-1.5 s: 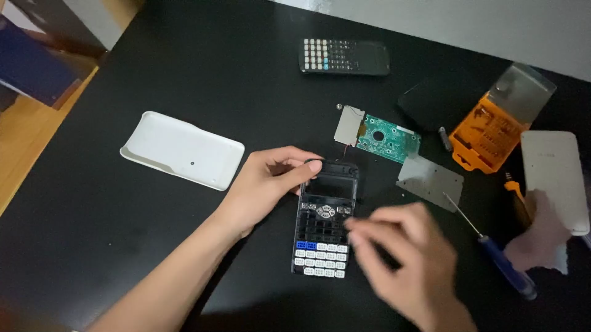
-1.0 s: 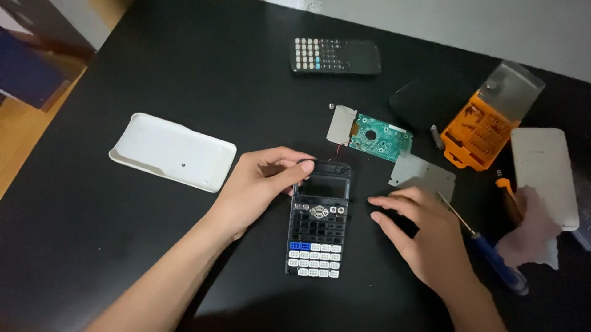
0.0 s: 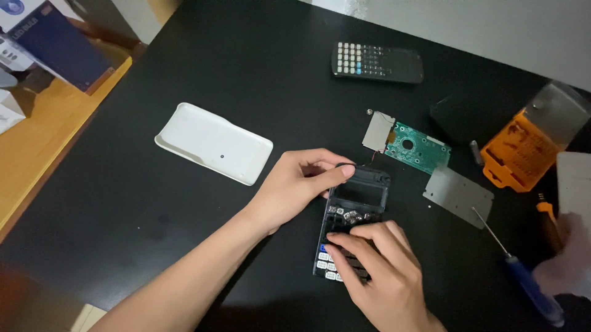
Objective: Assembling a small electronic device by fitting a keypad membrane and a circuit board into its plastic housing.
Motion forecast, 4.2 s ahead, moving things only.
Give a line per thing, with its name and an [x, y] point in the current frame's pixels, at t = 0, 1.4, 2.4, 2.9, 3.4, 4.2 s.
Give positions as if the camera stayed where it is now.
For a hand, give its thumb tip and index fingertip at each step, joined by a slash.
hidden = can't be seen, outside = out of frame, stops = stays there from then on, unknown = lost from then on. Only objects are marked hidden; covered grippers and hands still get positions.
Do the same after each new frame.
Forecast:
right hand: [328, 247]/[331, 235] [331, 257]/[334, 242] [388, 230]/[396, 217] [349, 240]/[351, 231] [354, 243]/[356, 235] [400, 223]/[401, 205]

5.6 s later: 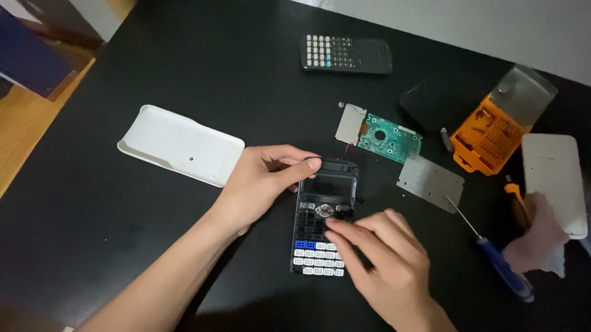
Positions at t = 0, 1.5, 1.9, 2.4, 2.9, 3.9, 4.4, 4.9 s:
right hand: [328, 234]/[329, 220] [301, 237]/[304, 229] [298, 238]/[301, 232] [345, 228]/[347, 220] [330, 232]/[331, 222] [375, 209]/[374, 200] [346, 232]/[343, 216] [327, 234]/[326, 214]

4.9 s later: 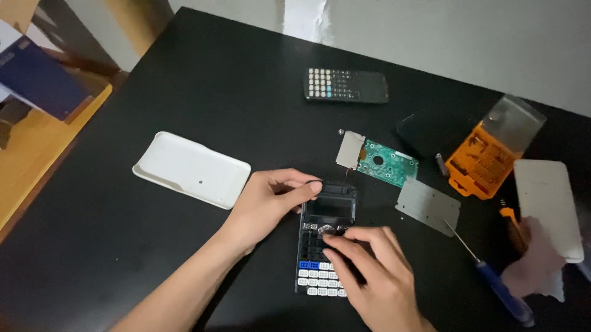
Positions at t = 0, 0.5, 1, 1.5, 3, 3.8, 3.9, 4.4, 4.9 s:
black calculator front housing with keys: [326, 238] [326, 239] [324, 239] [323, 238] [315, 222] [330, 240] [328, 241] stops
left hand: [320, 186]/[323, 188] [320, 185]/[323, 187] [319, 186]/[323, 188] [317, 187]/[323, 188] [305, 170]/[312, 171] [324, 187]/[328, 191] [323, 187]/[326, 189] stops
right hand: [328, 254]/[327, 235] [328, 251]/[327, 242] [323, 253]/[323, 244] [325, 250]/[324, 241] [346, 288]/[346, 276] [332, 261]/[334, 255] [323, 259]/[326, 252] [317, 256]/[318, 245] [308, 251]/[309, 248]

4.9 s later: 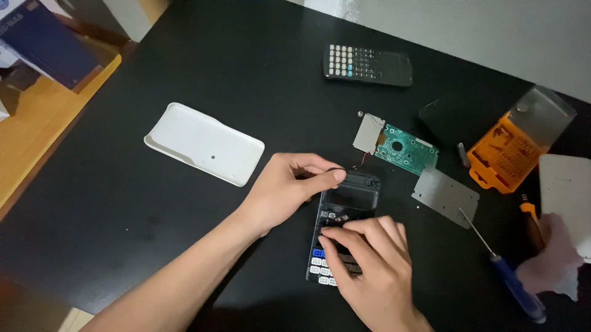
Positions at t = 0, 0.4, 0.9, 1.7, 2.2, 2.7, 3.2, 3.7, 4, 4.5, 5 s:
small black calculator key: hidden hidden hidden hidden hidden [367, 263] [368, 261] [374, 246] [344, 242] [341, 230] [335, 238]
left hand: [343, 175]/[348, 174] [342, 174]/[348, 173] [343, 173]/[348, 175] [342, 174]/[347, 174] [341, 174]/[346, 173] [339, 169]/[342, 171] [335, 164]/[339, 166] [341, 169]/[344, 169] [347, 177]/[349, 177] stops
right hand: [324, 235]/[325, 232] [336, 236]/[338, 231] [325, 239]/[334, 229] [328, 236]/[329, 227] [329, 237]/[331, 226] [381, 254]/[376, 241] [374, 263]/[362, 256] [378, 253]/[373, 240] [346, 245]/[347, 239] [343, 236]/[344, 224] [342, 241]/[338, 232]

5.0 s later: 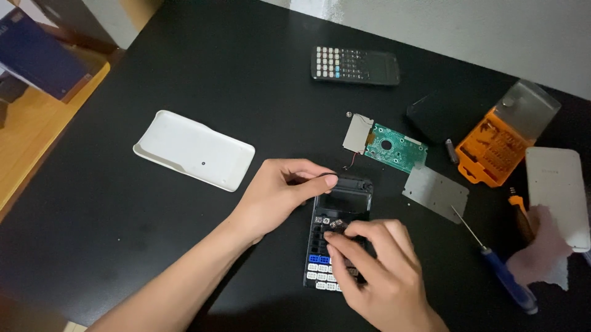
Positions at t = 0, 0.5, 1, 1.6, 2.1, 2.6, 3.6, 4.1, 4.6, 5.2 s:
black calculator front housing with keys: [338, 233] [334, 229] [324, 213] [320, 214] [335, 226] [335, 230] [321, 212] [345, 236] [347, 240] [315, 200]
left hand: [335, 179]/[340, 179] [331, 175]/[336, 176] [320, 160]/[321, 160] [317, 159]/[322, 161] [330, 173]/[335, 174] [334, 176]/[339, 175] [317, 157]/[320, 159] [341, 182]/[345, 182] [344, 186]/[350, 187] [302, 143]/[307, 145]
right hand: [332, 243]/[328, 234] [390, 222]/[388, 205] [366, 230]/[363, 211] [358, 233]/[356, 223] [349, 241]/[350, 231] [319, 239]/[320, 226] [360, 275]/[352, 264] [331, 264]/[337, 253] [319, 262]/[328, 247] [372, 282]/[363, 263]

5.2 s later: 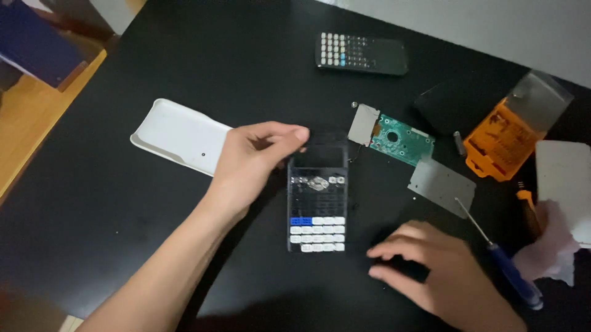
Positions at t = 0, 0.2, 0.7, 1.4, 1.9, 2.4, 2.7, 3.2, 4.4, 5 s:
black calculator front housing with keys: [318, 192] [315, 186] [323, 199] [340, 224] [342, 224] [342, 224] [343, 224] [343, 221] [339, 218] [339, 218]
left hand: [305, 132]/[310, 134] [300, 127]/[308, 129] [315, 141]/[320, 144] [338, 169]/[340, 169] [339, 169]/[342, 168] [343, 168]/[346, 166] [343, 169]/[346, 168] [340, 167]/[343, 165] [336, 164]/[341, 161] [336, 163]/[339, 162]
right hand: [374, 275]/[365, 256] [352, 266]/[352, 246] [348, 266]/[344, 257] [366, 233]/[376, 222] [372, 233]/[379, 217] [362, 230]/[375, 224] [363, 228]/[378, 221] [369, 234]/[371, 224] [365, 245]/[367, 246] [363, 245]/[366, 247]

